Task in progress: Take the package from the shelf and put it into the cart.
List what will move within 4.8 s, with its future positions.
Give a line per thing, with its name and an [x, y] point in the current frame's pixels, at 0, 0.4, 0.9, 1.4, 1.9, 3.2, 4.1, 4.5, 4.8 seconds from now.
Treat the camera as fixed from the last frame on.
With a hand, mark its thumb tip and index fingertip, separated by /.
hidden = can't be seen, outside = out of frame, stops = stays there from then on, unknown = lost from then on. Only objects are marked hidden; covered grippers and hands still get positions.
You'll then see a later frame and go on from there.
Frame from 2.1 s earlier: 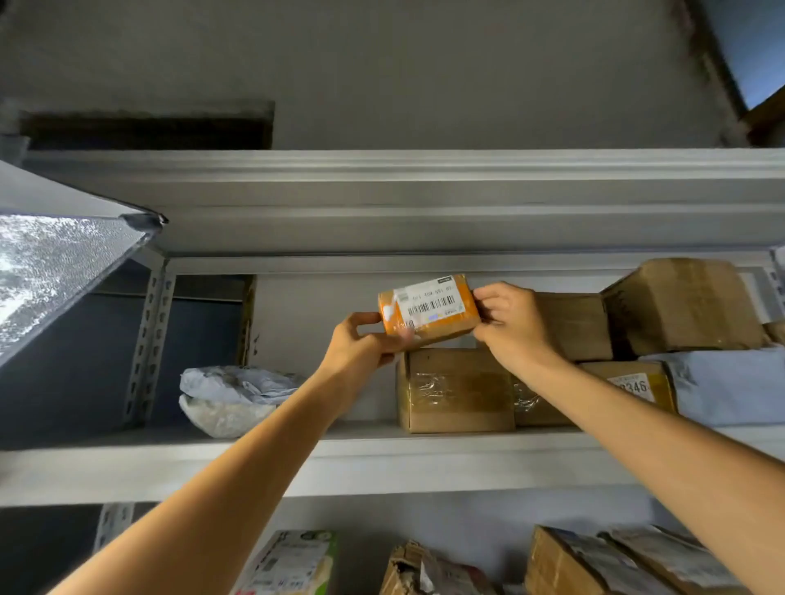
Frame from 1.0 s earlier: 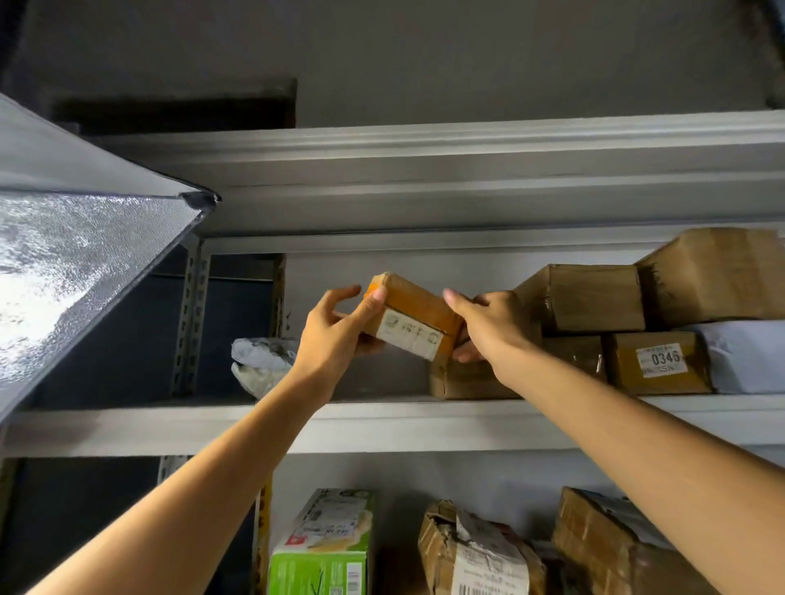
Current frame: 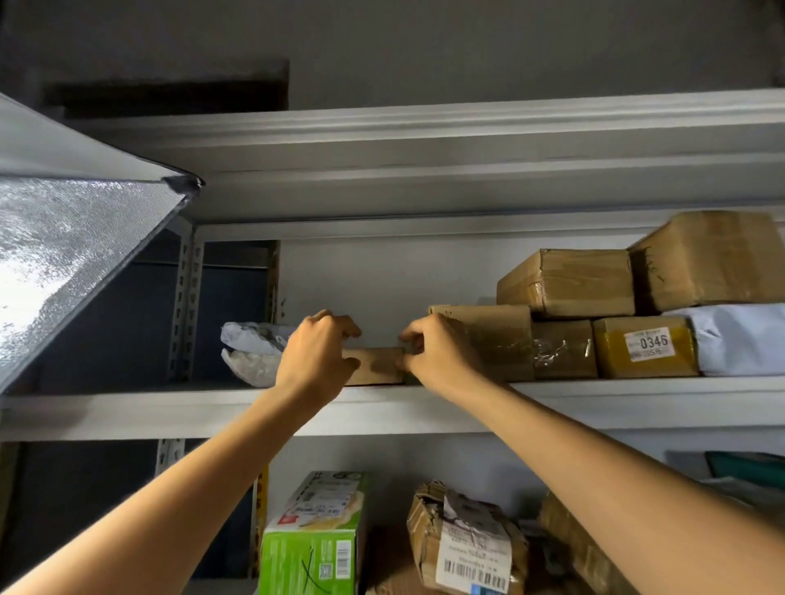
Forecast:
cardboard box with slanted label: [488, 342] [487, 344] [500, 340] [516, 337] [518, 278] hidden hidden hidden hidden
left hand: [357, 357]/[359, 327] [453, 324]/[437, 292] [461, 281]/[447, 291] [474, 278]/[461, 305] [505, 380]/[461, 305] unknown
right hand: [407, 352]/[400, 332] [509, 330]/[534, 296] [507, 287]/[536, 298] [513, 285]/[528, 312] [542, 379]/[563, 290] unknown

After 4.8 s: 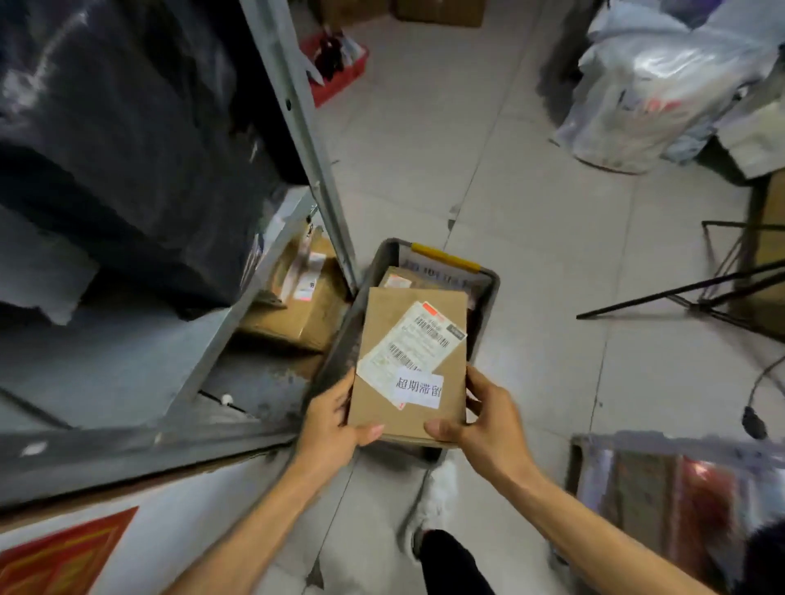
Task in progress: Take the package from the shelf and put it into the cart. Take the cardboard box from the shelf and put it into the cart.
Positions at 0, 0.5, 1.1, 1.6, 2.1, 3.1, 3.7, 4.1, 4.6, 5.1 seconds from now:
cardboard box with slanted label: [410, 364] [394, 366] [369, 356] [370, 354] [366, 368] stops
left hand: [377, 440]/[373, 372] [369, 399]/[369, 361] [368, 387]/[368, 367] [357, 376]/[360, 359] [392, 321]/[396, 290] unknown
right hand: [428, 433]/[441, 367] [395, 396]/[413, 369] [369, 383]/[381, 365] [388, 381]/[397, 365] [447, 323]/[449, 308] unknown

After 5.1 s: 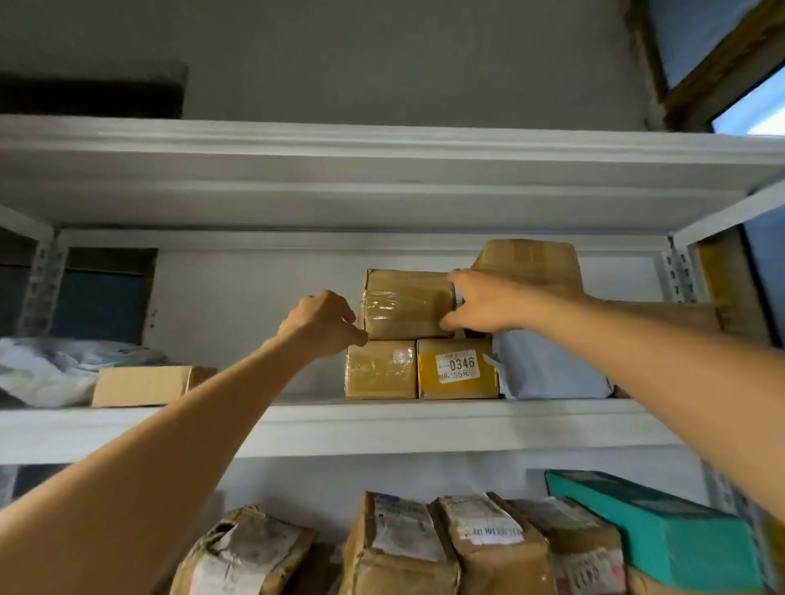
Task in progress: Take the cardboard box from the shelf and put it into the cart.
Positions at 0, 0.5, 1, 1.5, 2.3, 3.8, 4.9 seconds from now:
cardboard box with long straight label: [407, 304] [404, 306] [396, 306] [386, 308] [370, 268] hidden hidden
left hand: [369, 338]/[354, 322] [393, 302]/[367, 284] [374, 314]/[361, 290] [360, 279]/[345, 287] [329, 331]/[317, 270] unknown
right hand: [443, 321]/[451, 303] [405, 308]/[437, 254] [405, 316]/[440, 256] [387, 272]/[422, 270] [377, 344]/[396, 272] unknown

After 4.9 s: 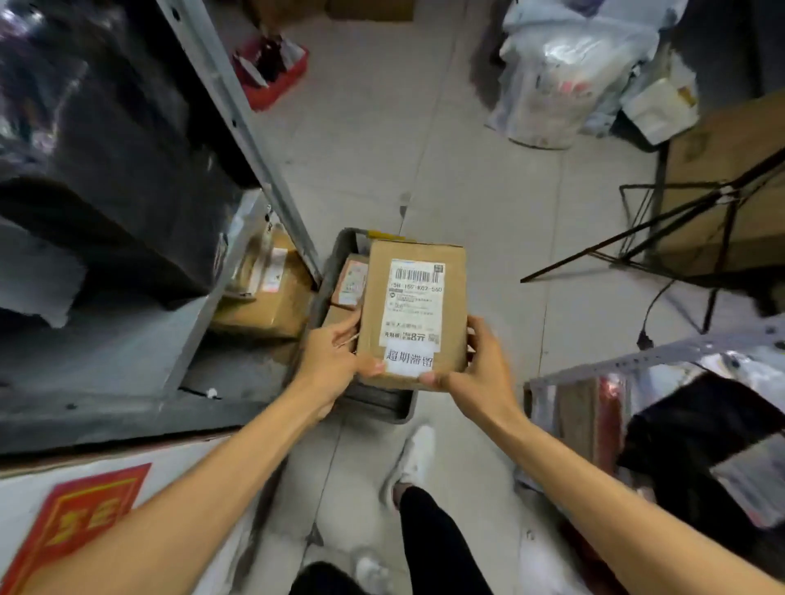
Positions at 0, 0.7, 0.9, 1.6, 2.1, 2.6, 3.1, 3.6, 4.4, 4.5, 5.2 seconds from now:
cardboard box with long straight label: [413, 314] [379, 345] [380, 350] [382, 349] [384, 356] [384, 356] hidden hidden hidden hidden hidden
left hand: [383, 378]/[366, 315] [359, 374]/[357, 344] [361, 374]/[357, 347] [359, 350]/[357, 342] [356, 272]/[348, 279] [133, 272]/[137, 295] unknown
right hand: [421, 380]/[450, 322] [378, 372]/[400, 344] [379, 374]/[401, 349] [387, 354]/[398, 347] [407, 291]/[406, 282] [245, 262]/[223, 236] unknown

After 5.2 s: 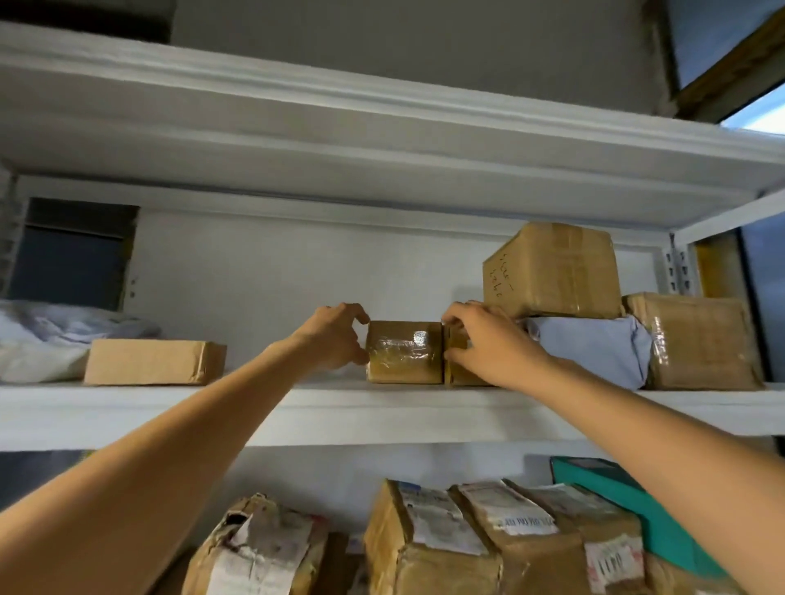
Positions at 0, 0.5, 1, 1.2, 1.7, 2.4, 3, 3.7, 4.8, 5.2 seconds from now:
small box with glossy tape: [405, 352] [404, 352] [385, 351] [374, 352] [376, 352] [381, 294] [364, 300] [395, 281] [345, 273] [294, 331]
left hand: [371, 361]/[370, 321] [371, 364]/[374, 323] [367, 312]/[351, 320] [371, 317]/[345, 335] [359, 319]/[350, 338] [351, 346]/[342, 295] [327, 345]/[324, 295] [373, 349]/[356, 247] [321, 311]/[304, 267] [264, 337]/[263, 285]
right hand: [446, 349]/[441, 321] [440, 353]/[436, 323] [433, 352]/[417, 320] [414, 341]/[406, 316] [386, 318]/[405, 326] [392, 353]/[409, 282] [373, 311]/[400, 272] [431, 260]/[441, 283] [358, 253]/[372, 271] [300, 336]/[330, 319]

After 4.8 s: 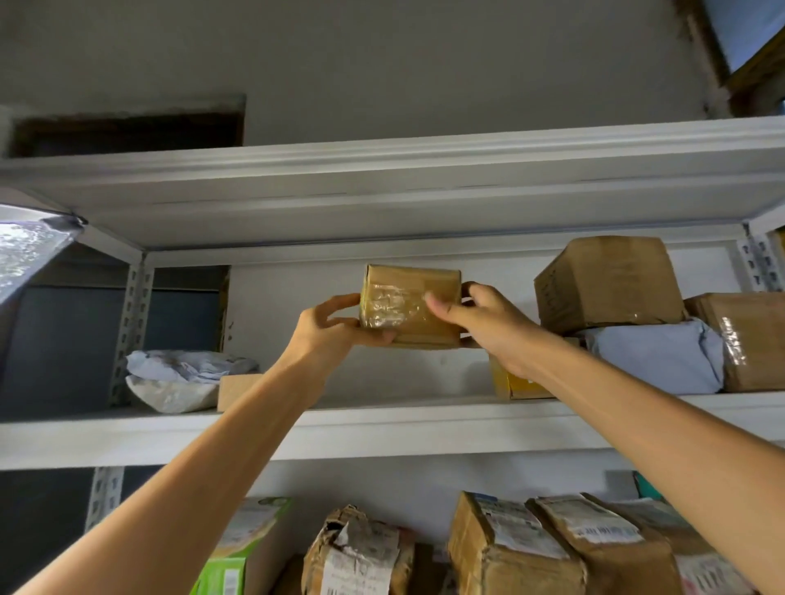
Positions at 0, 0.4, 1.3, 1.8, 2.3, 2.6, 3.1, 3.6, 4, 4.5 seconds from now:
small box with glossy tape: [411, 307] [371, 359] [362, 373] stops
yellow-taped box labeled 0346: [516, 380] [516, 380] [516, 380] [549, 368] [535, 365] [542, 311] [535, 310] [526, 314] [515, 327] [527, 329]
left hand: [395, 341]/[376, 304] [348, 365]/[343, 322] [499, 372]/[494, 322] [499, 372]/[503, 344] [492, 339]/[487, 340] [488, 323]/[480, 306] [483, 336]/[471, 315] [492, 351]/[469, 291] [468, 323]/[458, 303] [491, 365]/[461, 308]
right hand: [421, 290]/[432, 302] [376, 362]/[399, 346] [574, 361]/[563, 341] [579, 358]/[561, 341] [545, 347]/[544, 339] [537, 348]/[560, 329] [523, 362]/[539, 296] [536, 300]/[534, 295] [543, 306]/[539, 283] [533, 341]/[536, 286]

